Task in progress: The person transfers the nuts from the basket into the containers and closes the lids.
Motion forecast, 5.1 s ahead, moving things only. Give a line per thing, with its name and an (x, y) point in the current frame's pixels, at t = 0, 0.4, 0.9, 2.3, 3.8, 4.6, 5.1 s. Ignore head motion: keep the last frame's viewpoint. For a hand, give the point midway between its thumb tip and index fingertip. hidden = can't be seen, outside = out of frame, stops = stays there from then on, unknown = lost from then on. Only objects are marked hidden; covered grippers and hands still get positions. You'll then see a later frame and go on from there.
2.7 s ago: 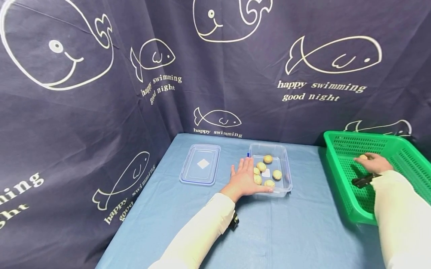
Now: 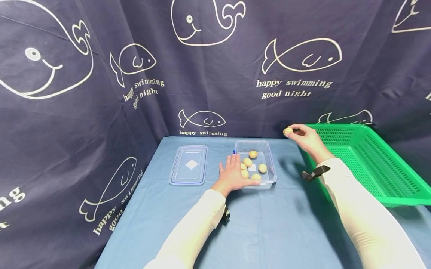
round tan nut: (288, 132) (274, 139) (262, 171) (262, 171) hidden hidden hidden
clear plastic lid with blue rim: (189, 165) (189, 165) (189, 165) (191, 165) (202, 147) (209, 136) (216, 129)
right hand: (292, 131) (279, 138) (271, 144) (211, 151) (220, 132) (227, 126) (237, 124)

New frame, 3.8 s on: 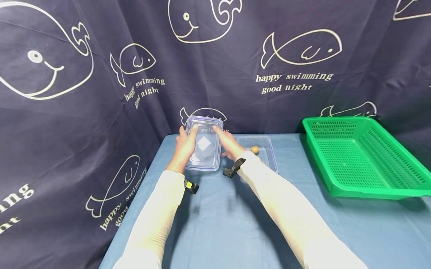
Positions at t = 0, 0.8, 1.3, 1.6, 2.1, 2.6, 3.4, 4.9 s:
clear plastic lid with blue rim: (203, 143) (209, 132) (216, 125) (224, 124) (240, 127) (251, 137) (257, 153) (255, 154)
left hand: (191, 125) (198, 121) (205, 123) (212, 123) (226, 132) (237, 143) (245, 161) (246, 163)
right hand: (220, 129) (227, 122) (237, 119) (247, 122) (263, 128) (273, 142) (279, 163) (274, 164)

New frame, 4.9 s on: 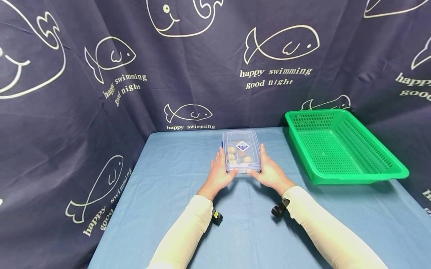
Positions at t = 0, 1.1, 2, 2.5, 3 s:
left hand: (233, 158) (236, 148) stops
right hand: (260, 157) (259, 145) stops

